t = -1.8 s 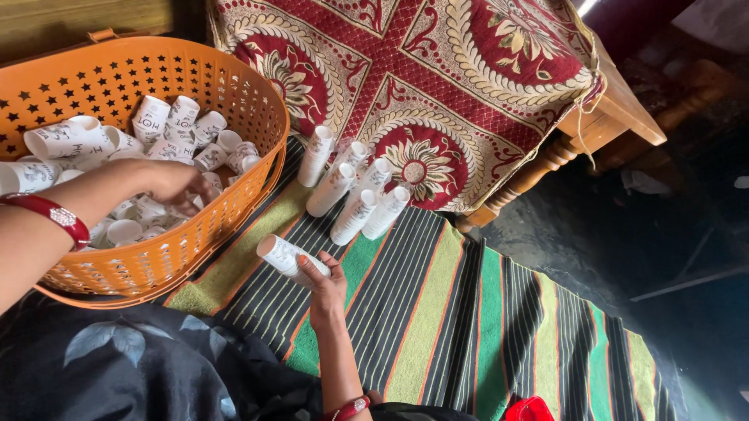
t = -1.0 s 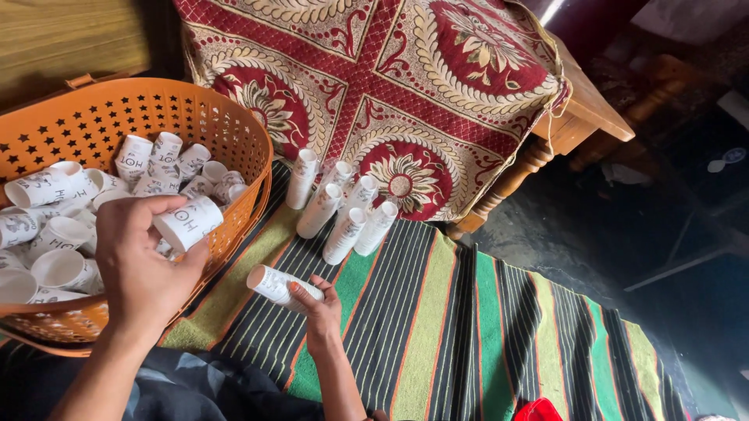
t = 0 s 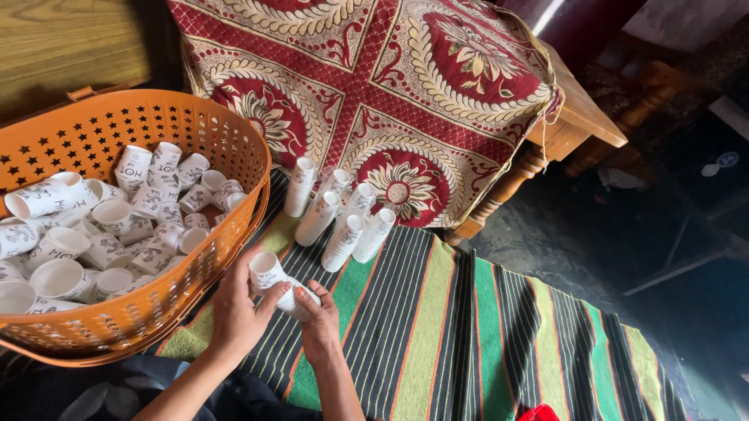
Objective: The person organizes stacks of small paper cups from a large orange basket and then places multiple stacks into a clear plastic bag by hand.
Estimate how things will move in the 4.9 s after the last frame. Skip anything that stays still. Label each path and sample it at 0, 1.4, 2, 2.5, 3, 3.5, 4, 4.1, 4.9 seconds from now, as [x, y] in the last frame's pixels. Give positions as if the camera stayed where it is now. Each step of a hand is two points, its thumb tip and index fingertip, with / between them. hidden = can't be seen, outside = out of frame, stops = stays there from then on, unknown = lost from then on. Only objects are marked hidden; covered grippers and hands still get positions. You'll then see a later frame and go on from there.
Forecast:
stack of white paper cups: [293, 297] [278, 288] [279, 290] [280, 290] [279, 289] [284, 293] [288, 297] [279, 293] [276, 290]
small white paper cup: hidden hidden hidden hidden [190, 200] [248, 242] [257, 279] [258, 283] hidden
left hand: [283, 282]/[255, 248] [184, 251]/[196, 237] [195, 211]/[193, 221] [182, 225]/[178, 219] [170, 212]/[178, 192] [262, 260]/[239, 219] [273, 294]/[253, 256] [277, 300]/[254, 263] [197, 219]/[201, 207]

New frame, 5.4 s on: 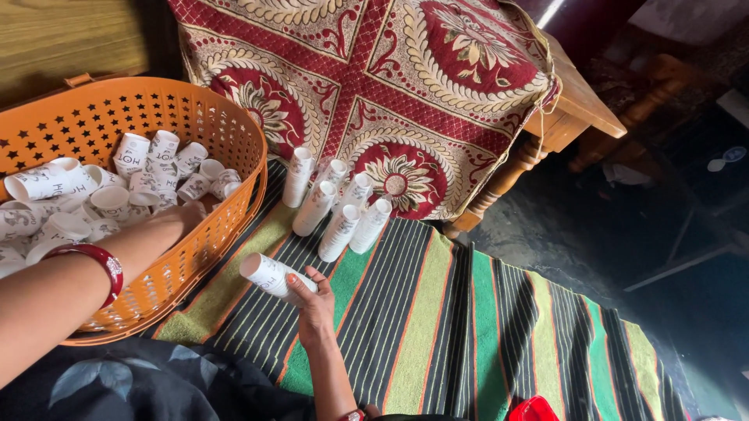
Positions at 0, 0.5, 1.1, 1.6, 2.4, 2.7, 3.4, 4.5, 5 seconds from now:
small white paper cup: hidden hidden hidden hidden hidden hidden [231, 223] [268, 272] hidden
left hand: [222, 216]/[215, 221] [203, 200]/[196, 200] [194, 202]/[192, 209] [207, 204]/[199, 213] [180, 193]/[186, 203] [186, 202]/[186, 198] [243, 230]/[228, 183] [279, 282]/[261, 251] [187, 211]/[185, 177]

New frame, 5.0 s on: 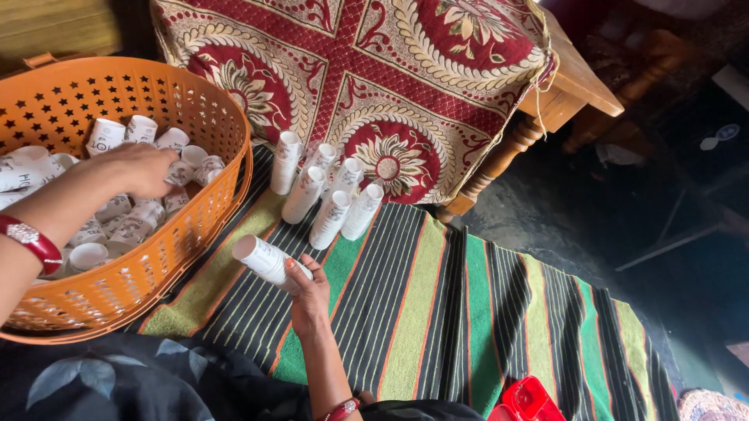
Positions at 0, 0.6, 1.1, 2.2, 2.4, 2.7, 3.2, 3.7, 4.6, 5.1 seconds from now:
small white paper cup: hidden hidden hidden [207, 220] [224, 234] [242, 248] [254, 258] hidden hidden hidden
left hand: [176, 193]/[173, 159] [167, 230]/[160, 228] [151, 227]/[155, 220] [219, 221]/[211, 194] [242, 241]/[214, 213] [262, 258]/[234, 218] [265, 260]/[238, 217] [191, 188]/[185, 163] [205, 212]/[204, 212] [194, 213]/[191, 198]

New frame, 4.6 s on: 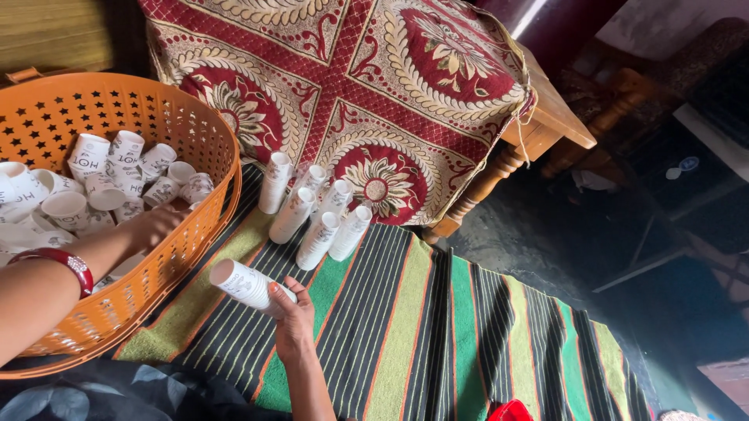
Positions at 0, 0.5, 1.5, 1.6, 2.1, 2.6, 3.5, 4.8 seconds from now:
small white paper cup: hidden hidden [213, 259] [224, 271] [234, 276] hidden hidden hidden
left hand: [186, 227]/[185, 227] [175, 228]/[173, 213] [230, 274]/[202, 240] [240, 280]/[217, 250] [248, 287]/[215, 237] [167, 194]/[159, 167] [174, 233]/[179, 230] [175, 248]/[182, 239]

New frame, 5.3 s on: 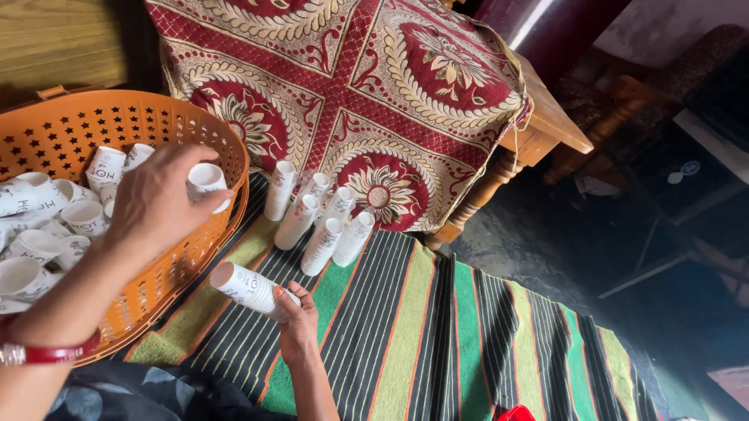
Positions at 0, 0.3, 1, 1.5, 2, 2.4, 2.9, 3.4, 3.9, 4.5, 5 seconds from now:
small white paper cup: [208, 187] [226, 253] [228, 271] hidden hidden hidden hidden hidden hidden hidden hidden
small white paper cup: hidden hidden hidden hidden hidden hidden hidden hidden hidden [194, 199] [118, 214]
left hand: [223, 199]/[209, 162] [240, 259]/[220, 228] [242, 274]/[225, 246] [225, 229]/[205, 206] [177, 242]/[172, 200] [174, 248]/[171, 248] [155, 246]/[158, 223] [159, 228]/[167, 227] [155, 235]/[169, 214] [213, 208]/[175, 185] [144, 225]/[86, 207]

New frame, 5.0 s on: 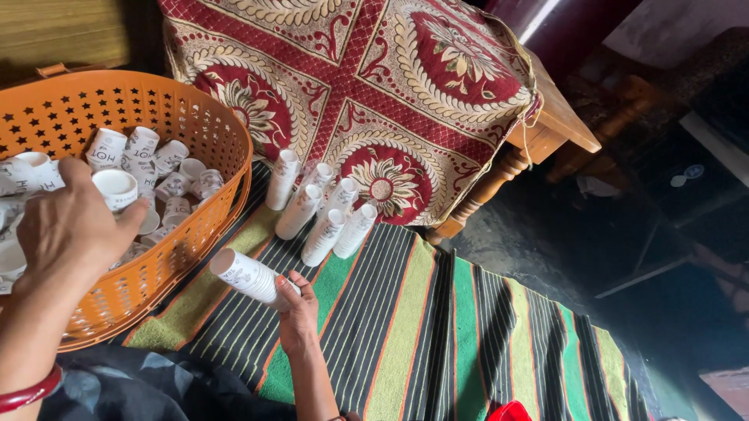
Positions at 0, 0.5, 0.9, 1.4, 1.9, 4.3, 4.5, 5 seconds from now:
stack of white paper cups: [254, 280] [254, 280] [252, 278] [253, 273] [252, 278] [269, 273] stops
small white paper cup: [116, 193] [206, 235] [218, 258] hidden hidden hidden hidden hidden
left hand: [142, 205]/[83, 184] [224, 247]/[187, 213] [236, 266]/[213, 229] [242, 275]/[213, 237] [254, 279]/[226, 242] unknown
right hand: [282, 280]/[291, 273] [282, 279]/[291, 273] [281, 279]/[290, 273] [283, 278]/[298, 275] [257, 309]/[281, 285] [251, 281]/[283, 259] stops

